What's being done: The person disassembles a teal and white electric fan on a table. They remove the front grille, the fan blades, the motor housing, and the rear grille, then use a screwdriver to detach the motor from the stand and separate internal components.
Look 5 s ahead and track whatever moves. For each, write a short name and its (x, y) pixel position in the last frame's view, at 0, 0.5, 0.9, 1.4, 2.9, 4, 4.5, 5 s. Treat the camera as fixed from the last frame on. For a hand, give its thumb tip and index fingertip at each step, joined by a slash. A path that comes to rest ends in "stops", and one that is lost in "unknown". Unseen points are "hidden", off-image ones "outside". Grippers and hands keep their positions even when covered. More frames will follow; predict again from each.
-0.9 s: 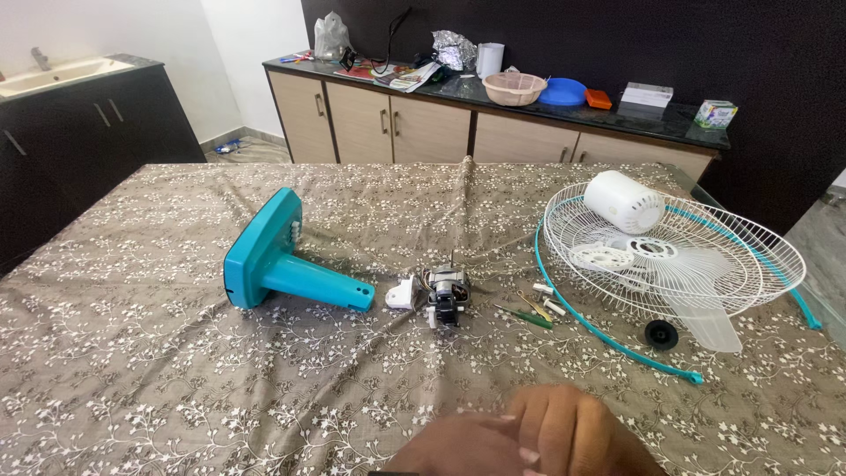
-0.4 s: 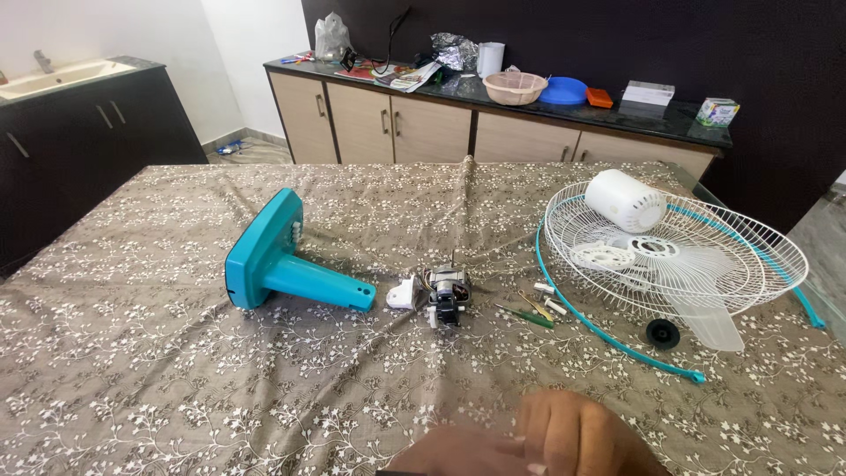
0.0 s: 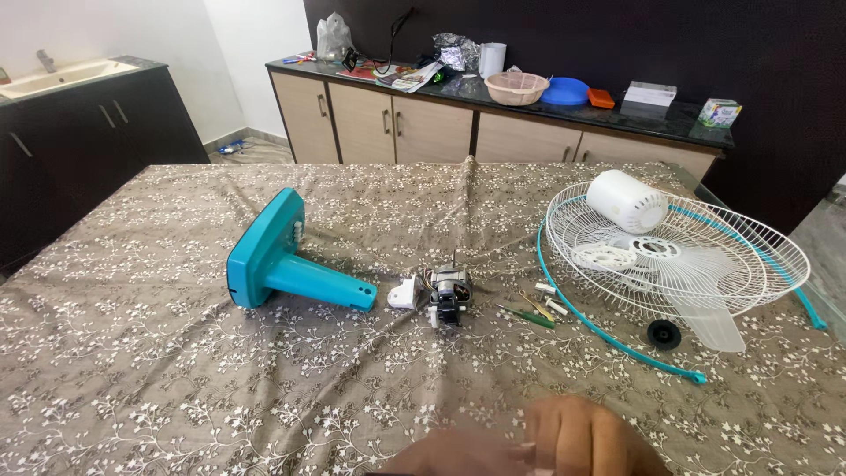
left hand: outside outside outside outside outside outside outside (432, 475)/outside
right hand: outside outside outside (587, 464)/(600, 470) outside outside outside unknown

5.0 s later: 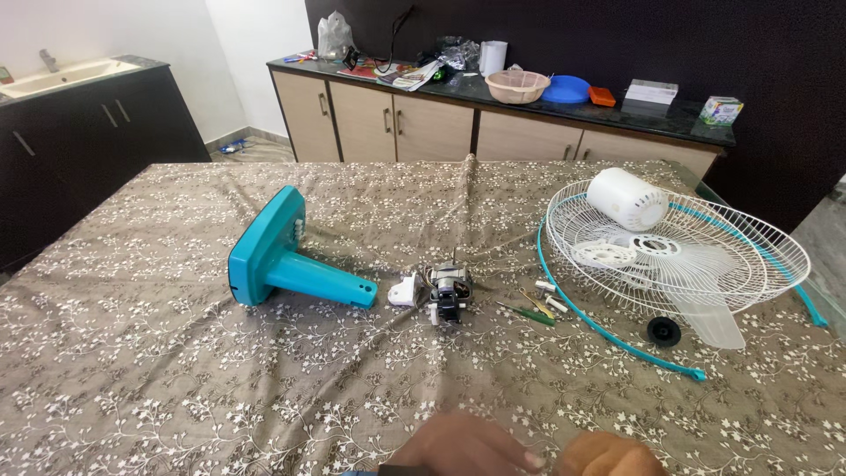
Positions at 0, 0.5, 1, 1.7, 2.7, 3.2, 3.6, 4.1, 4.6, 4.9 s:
green-handled screwdriver: (531, 315) (531, 315) (531, 315) (531, 315) (531, 315) (531, 315) (531, 315) (526, 312) (522, 310) (521, 298)
left hand: (432, 468)/outside (373, 447)/(406, 390) (352, 464)/(393, 447) (347, 474)/(377, 456) (331, 471)/outside (270, 452)/(318, 414) unknown

